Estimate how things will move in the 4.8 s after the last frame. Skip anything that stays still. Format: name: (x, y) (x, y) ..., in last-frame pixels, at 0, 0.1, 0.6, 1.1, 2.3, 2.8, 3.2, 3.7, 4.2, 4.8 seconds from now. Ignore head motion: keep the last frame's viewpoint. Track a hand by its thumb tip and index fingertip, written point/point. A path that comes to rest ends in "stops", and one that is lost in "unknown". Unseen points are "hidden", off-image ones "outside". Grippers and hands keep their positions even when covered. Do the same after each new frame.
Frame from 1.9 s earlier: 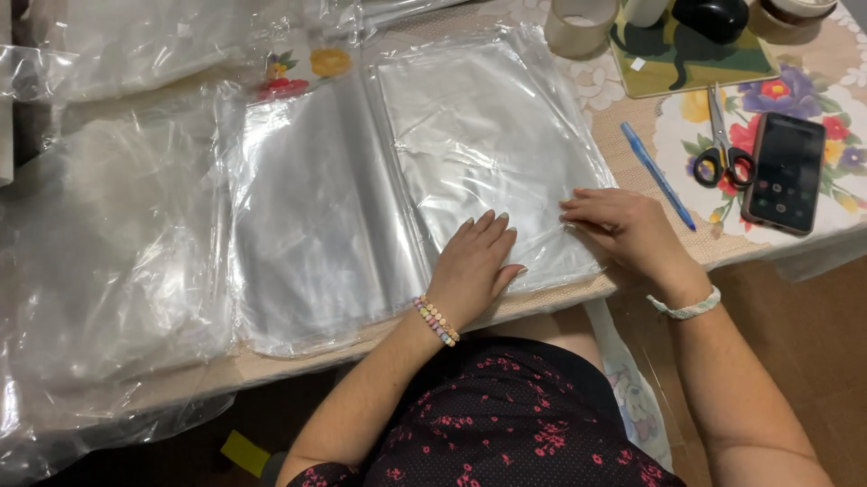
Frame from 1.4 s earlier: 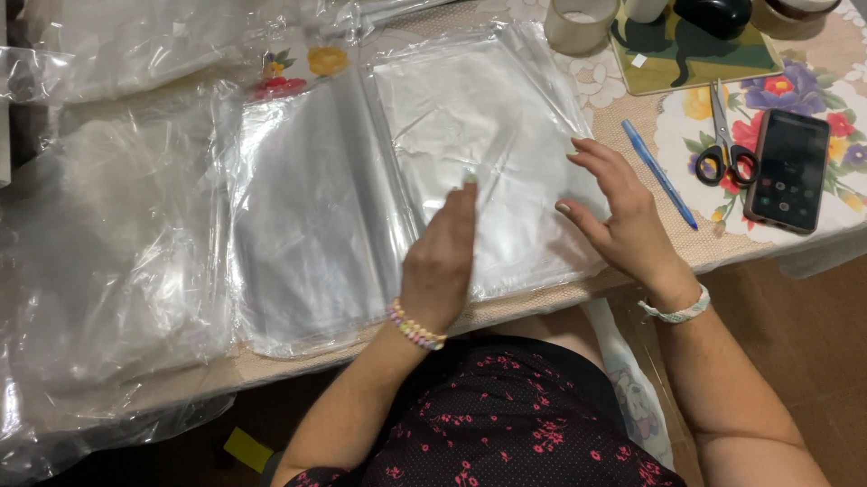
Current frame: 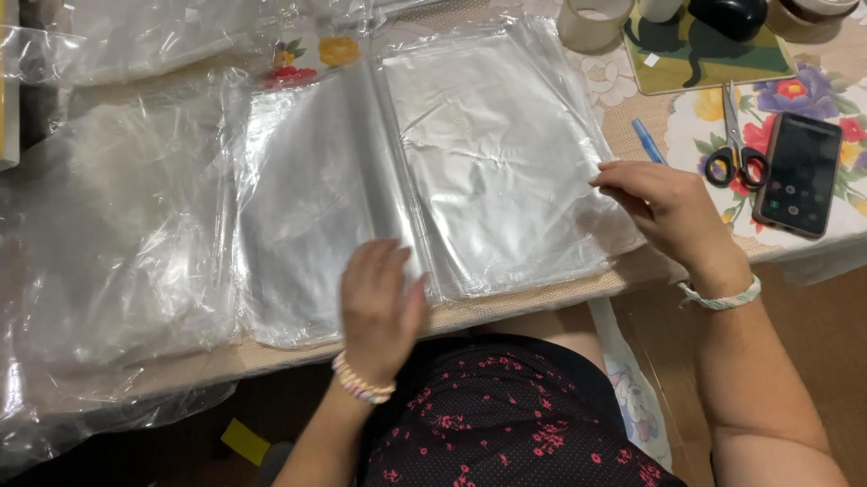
clear plastic sleeve: (499, 160) (495, 158) (483, 160) (322, 174) (329, 205) (329, 205) (329, 205) hidden hidden hidden
clear plastic sleeve: hidden hidden hidden (501, 164) (497, 155) (498, 161) (495, 159) (363, 181) (317, 201) (332, 205)
left hand: (424, 273)/(410, 250) (508, 269)/(487, 225) (462, 184)/(469, 169) (277, 255)/(275, 243) (539, 246)/(541, 216) (510, 223)/(513, 203) (515, 207)/(513, 209) (373, 240)/(367, 240) (258, 314)/(268, 329) (550, 232)/(540, 178)
right hand: (608, 194)/(598, 183) (585, 190)/(579, 178) (547, 206)/(568, 133) (552, 206)/(553, 169) (578, 214)/(574, 209) (566, 210)/(590, 164) (532, 240)/(588, 156) (560, 210)/(609, 150) (594, 209)/(629, 157) (554, 198)/(577, 162)

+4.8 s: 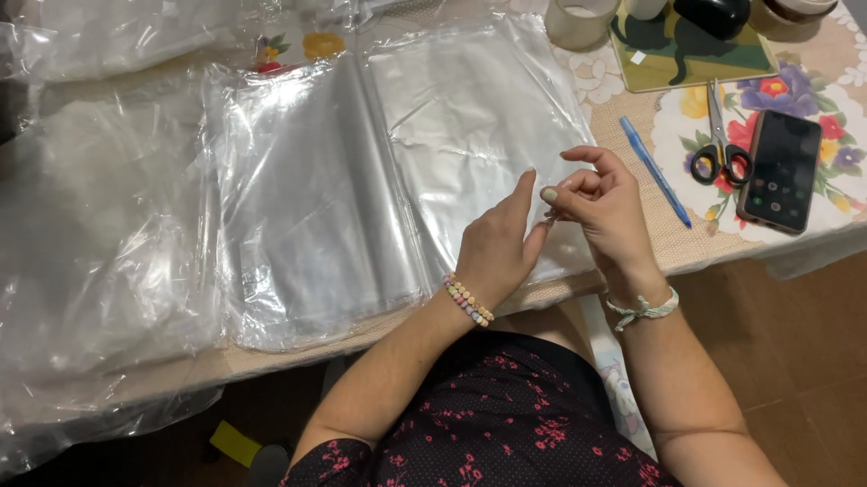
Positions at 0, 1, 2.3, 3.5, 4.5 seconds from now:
clear plastic sleeve: (481, 156) (315, 188) (311, 195) hidden hidden
clear plastic sleeve: hidden (489, 156) (481, 153) (309, 191) (303, 196)
left hand: (541, 226)/(530, 171) (260, 314)/(255, 298) (526, 224)/(523, 202) (251, 320)/(261, 333) (524, 199)/(529, 189)
right hand: (544, 192)/(566, 155) (565, 250)/(541, 207) (562, 209)/(565, 205) (584, 251)/(551, 204) (543, 190)/(545, 190)

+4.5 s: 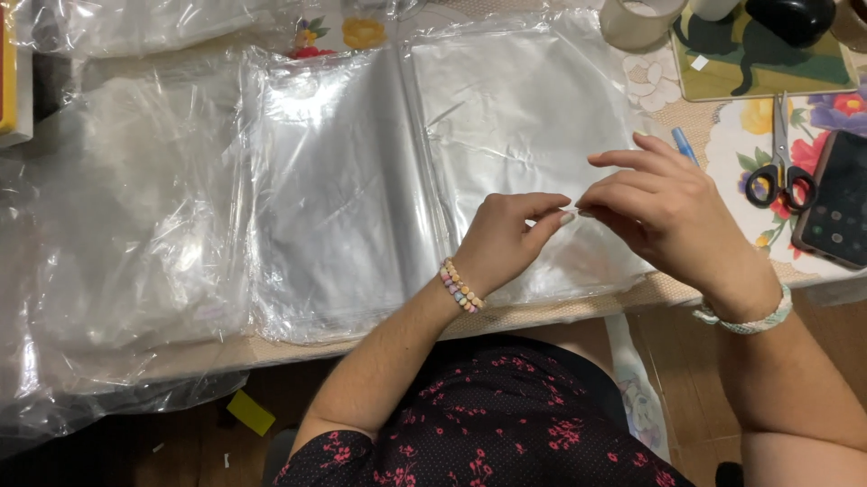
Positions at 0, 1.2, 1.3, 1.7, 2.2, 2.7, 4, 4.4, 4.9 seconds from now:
clear plastic sleeve: (518, 162) (504, 163) (505, 161) (478, 166) (345, 187) (338, 189) hidden hidden hidden
clear plastic sleeve: hidden hidden hidden (533, 165) (526, 163) (529, 162) (339, 200) stops
left hand: (566, 214)/(572, 202) (540, 195)/(509, 197) (540, 197)/(509, 197) (513, 196)/(478, 199) (252, 276)/(267, 266) (215, 280)/(201, 269) (266, 217)/(251, 202) (239, 217)/(229, 181) (557, 266)/(556, 210)
right hand: (588, 208)/(590, 207) (553, 199)/(593, 139) (549, 202)/(584, 144) (583, 191)/(577, 175) (641, 220)/(629, 215) (641, 208)/(632, 198) (525, 291)/(486, 235) (582, 257)/(565, 215) (593, 213)/(596, 199)

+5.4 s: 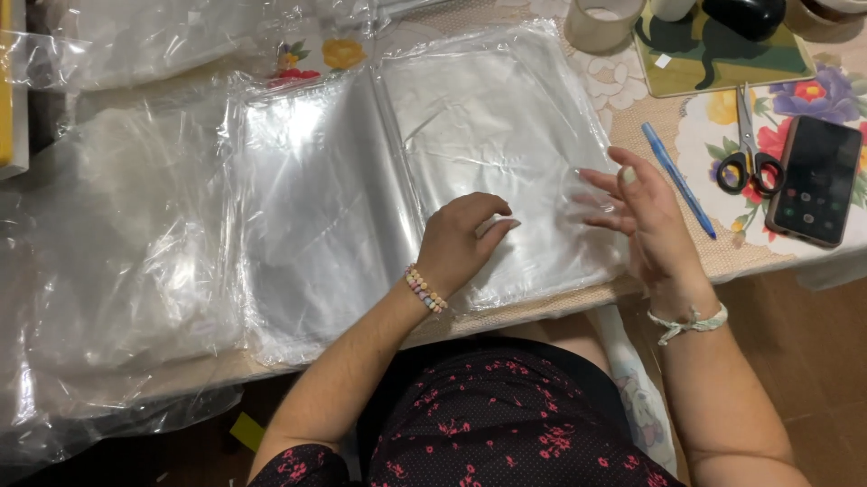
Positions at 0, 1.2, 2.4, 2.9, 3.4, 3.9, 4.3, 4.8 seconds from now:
clear plastic sleeve: (499, 169) (322, 214) stops
left hand: (513, 223)/(511, 212) (233, 211)/(230, 212) (429, 235)/(422, 203) (514, 298)/(505, 257) (449, 290)/(429, 235) (473, 261)/(493, 250) (516, 331)/(505, 264) (556, 245)/(555, 236)
right hand: (626, 168)/(610, 150) (400, 288)/(390, 249) (477, 304)/(457, 236) (577, 286)/(559, 243) (575, 292)/(558, 238) (563, 283)/(553, 235) (588, 256)/(575, 203) (603, 211)/(618, 179)

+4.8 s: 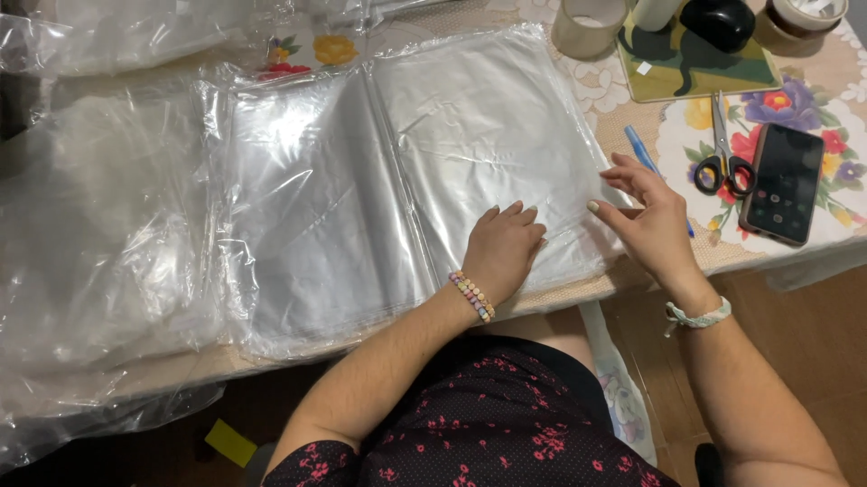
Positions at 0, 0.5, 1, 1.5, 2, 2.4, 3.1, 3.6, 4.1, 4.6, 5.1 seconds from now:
clear plastic sleeve: (490, 165) (479, 165) (417, 175) (322, 203) (325, 208) (320, 205) (320, 205) hidden hidden hidden hidden
clear plastic sleeve: hidden hidden hidden (500, 167) (500, 167) (500, 167) (477, 167) (393, 195) (326, 206) (324, 209) (333, 203)
left hand: (544, 240)/(542, 232) (525, 189)/(528, 201) (411, 208)/(404, 179) (254, 242)/(255, 225) (262, 270)/(243, 246) (295, 245)/(257, 210) (477, 285)/(469, 241) (374, 209)/(374, 204) (259, 228)/(251, 214) (251, 236)/(248, 229) (281, 159)/(271, 175)
right hand: (590, 206)/(605, 176) (556, 212)/(572, 167) (447, 270)/(433, 250) (478, 257)/(478, 216) (581, 255)/(577, 194) (540, 241)/(600, 200) (562, 235)/(569, 188) (436, 320)/(407, 322) (501, 208)/(563, 165) (511, 206)/(577, 185) (452, 244)/(483, 188)

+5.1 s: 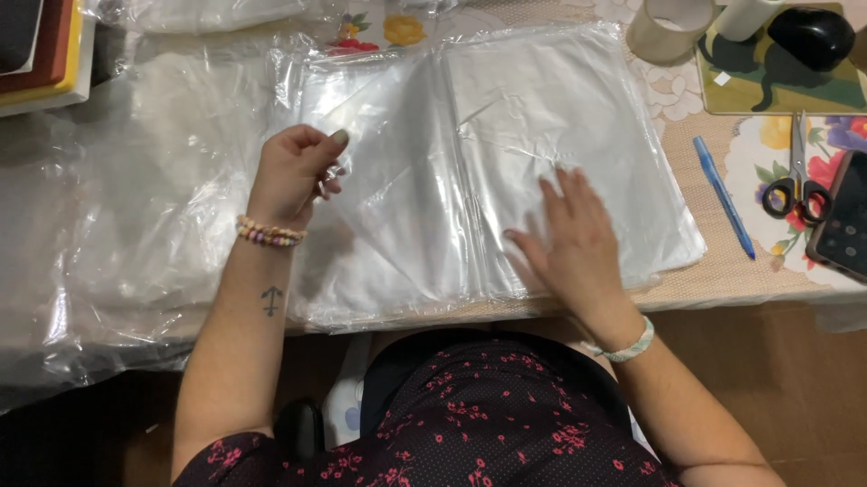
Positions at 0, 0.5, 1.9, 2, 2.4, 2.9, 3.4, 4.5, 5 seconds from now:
clear plastic sleeve: (386, 183) (408, 178) (447, 174) (435, 174) (408, 175) (384, 181) (381, 181) (380, 188) hidden
clear plastic sleeve: hidden hidden (479, 167) (495, 168) (535, 165) (553, 160) (550, 159) (477, 168) (409, 178)
left hand: (347, 134)/(333, 148) (424, 87)/(389, 110) (499, 111)/(472, 113) (493, 111)/(466, 109) (421, 116)/(398, 117) (352, 114)/(334, 119) (348, 106)/(339, 113) (380, 153)/(346, 132) (361, 144)/(360, 149)
right hand: (503, 236)/(542, 184) (462, 246)/(471, 246) (497, 138)/(503, 165) (506, 132)/(513, 155) (586, 111)/(587, 138) (644, 108)/(637, 127) (647, 100)/(621, 110) (480, 176)/(491, 132) (467, 207)/(449, 189)

